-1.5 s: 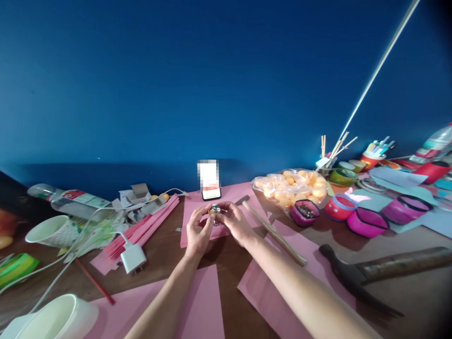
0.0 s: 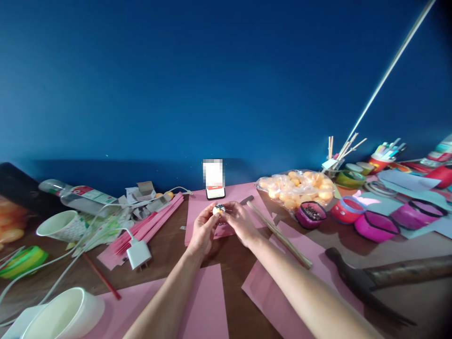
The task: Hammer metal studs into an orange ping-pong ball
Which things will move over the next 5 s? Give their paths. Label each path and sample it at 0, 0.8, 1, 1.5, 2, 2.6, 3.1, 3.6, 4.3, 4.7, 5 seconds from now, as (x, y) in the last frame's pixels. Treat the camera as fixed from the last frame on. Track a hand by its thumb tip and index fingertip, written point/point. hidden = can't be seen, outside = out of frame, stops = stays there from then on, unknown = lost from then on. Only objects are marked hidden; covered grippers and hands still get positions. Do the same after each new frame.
left hand: (218, 214)/(216, 203) (214, 212)/(214, 206) (214, 212)/(213, 208) (213, 213)/(213, 208) (211, 212)/(212, 207) (213, 213)/(213, 206) (218, 215)/(216, 207) (225, 218)/(220, 209) stops
right hand: (223, 213)/(224, 206) (219, 220)/(223, 209) (218, 220)/(222, 210) (219, 220)/(222, 210) (220, 218)/(222, 208) (222, 216)/(222, 207) (225, 211)/(224, 206) (228, 209)/(226, 206) (230, 206)/(226, 206) (229, 207)/(226, 206) (234, 203)/(225, 204)

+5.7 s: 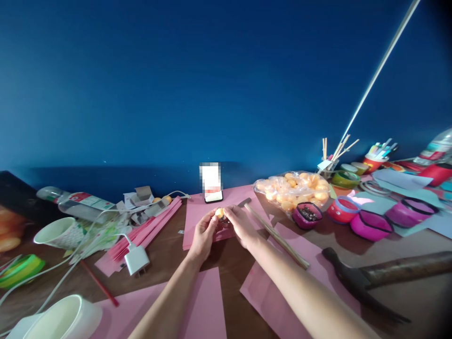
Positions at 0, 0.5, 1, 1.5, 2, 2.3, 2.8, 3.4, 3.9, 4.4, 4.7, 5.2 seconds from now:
orange ping-pong ball with metal studs: (220, 214) (214, 212) (212, 214) (207, 221) (210, 222) (211, 222) (213, 219) (214, 219) (206, 218) (209, 218) (203, 214) (204, 210)
small hammer with pale wooden handle: (273, 234) (273, 234) (273, 234) (273, 234) (273, 234) (273, 234) (273, 234) (273, 234) (273, 234) (273, 234) (273, 234) (264, 223)
left hand: (217, 218)/(219, 208) (209, 213)/(219, 212) (212, 215)/(218, 208) (199, 212)/(212, 211) (200, 215)/(212, 212) (202, 215)/(212, 210) (209, 216)/(210, 205) (210, 214)/(216, 208) (200, 210)/(210, 210) (210, 212)/(211, 208) (203, 213)/(204, 207) (204, 214)/(206, 207)
right hand: (227, 209)/(224, 213) (221, 213)/(219, 209) (216, 221)/(217, 209) (211, 230)/(211, 218) (215, 220)/(215, 218) (218, 216)/(216, 215) (220, 214)/(217, 212) (222, 211)/(217, 210) (222, 213)/(218, 210) (157, 288)/(146, 266) (177, 301)/(163, 283) (273, 229)/(264, 221)

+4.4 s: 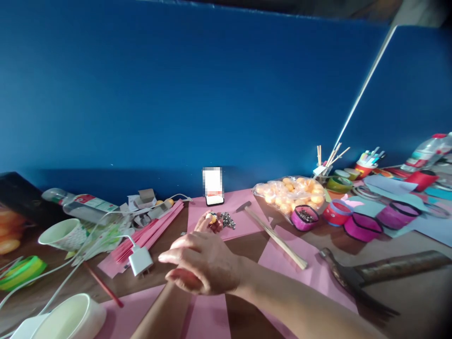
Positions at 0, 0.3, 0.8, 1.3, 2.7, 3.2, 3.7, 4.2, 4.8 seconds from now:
orange ping-pong ball with metal studs: (212, 219) (206, 215) (207, 212) (208, 212) (210, 212) (208, 213) stops
small hammer with pale wooden handle: (272, 234) (272, 234) (264, 224) (243, 236) (247, 237) (246, 239) stops
left hand: (212, 214)/(213, 210) (206, 214)/(207, 209) (207, 215)/(209, 209) (205, 215)/(210, 213) (210, 217)/(210, 207) (208, 216)/(211, 213) (206, 214)/(212, 212) stops
right hand: (170, 280)/(159, 260) (190, 291)/(176, 275) (272, 230)/(264, 223) (251, 244)/(242, 228) (251, 242)/(244, 226) (249, 243)/(242, 228) (248, 246)/(239, 230) stops

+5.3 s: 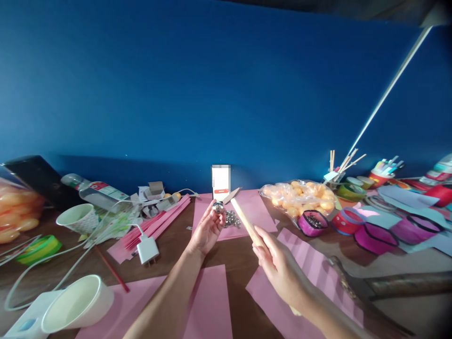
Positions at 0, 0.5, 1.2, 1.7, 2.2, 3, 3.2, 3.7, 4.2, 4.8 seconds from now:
right hand: (260, 247)/(253, 228) (258, 249)/(249, 230) (257, 247)/(249, 228) (259, 246)/(251, 227) (258, 244)/(252, 228) (259, 252)/(249, 232) (256, 251)/(247, 232) (255, 252)/(245, 232) (260, 247)/(252, 228) (260, 247)/(252, 228)

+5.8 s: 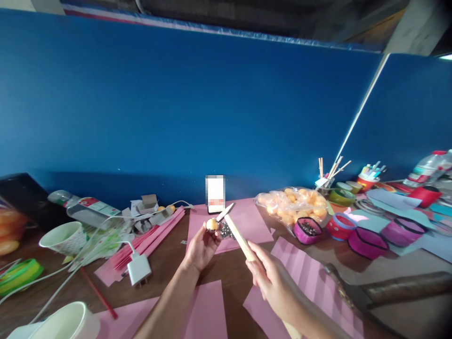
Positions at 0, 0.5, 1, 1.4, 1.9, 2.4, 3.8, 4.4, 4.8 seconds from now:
small hammer with pale wooden handle: (250, 255) (253, 253) (252, 257) (253, 253) (254, 252) (253, 251) (268, 234) (272, 237) (272, 237)
right hand: (253, 258)/(246, 242) (257, 260)/(249, 242) (257, 263)/(248, 244) (258, 259)/(249, 240) (258, 258)/(250, 240) (255, 257)/(249, 240) (250, 235)/(244, 232) (239, 233)/(235, 233) (242, 230)/(239, 230)

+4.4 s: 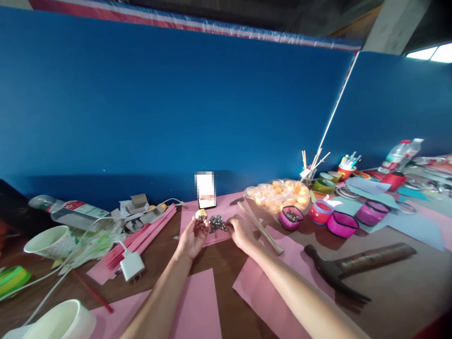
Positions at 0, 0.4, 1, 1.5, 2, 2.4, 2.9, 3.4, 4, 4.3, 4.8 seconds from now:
orange ping-pong ball with metal studs: (201, 216) (201, 217) (200, 217) (207, 218) (207, 217) (206, 216) (210, 215) (212, 217) stops
left hand: (196, 217)/(201, 214) (196, 218)/(201, 215) (196, 220)/(200, 217) (203, 219)/(202, 210) (205, 219)/(204, 210) (202, 217)/(203, 207) (207, 218)/(206, 208) (210, 220)/(208, 210) stops
right hand: (228, 226)/(225, 226) (231, 223)/(228, 223) (232, 223)/(229, 224) (229, 222)/(227, 225) (213, 244)/(207, 247) (202, 242)/(197, 245) (217, 216)/(218, 219) stops

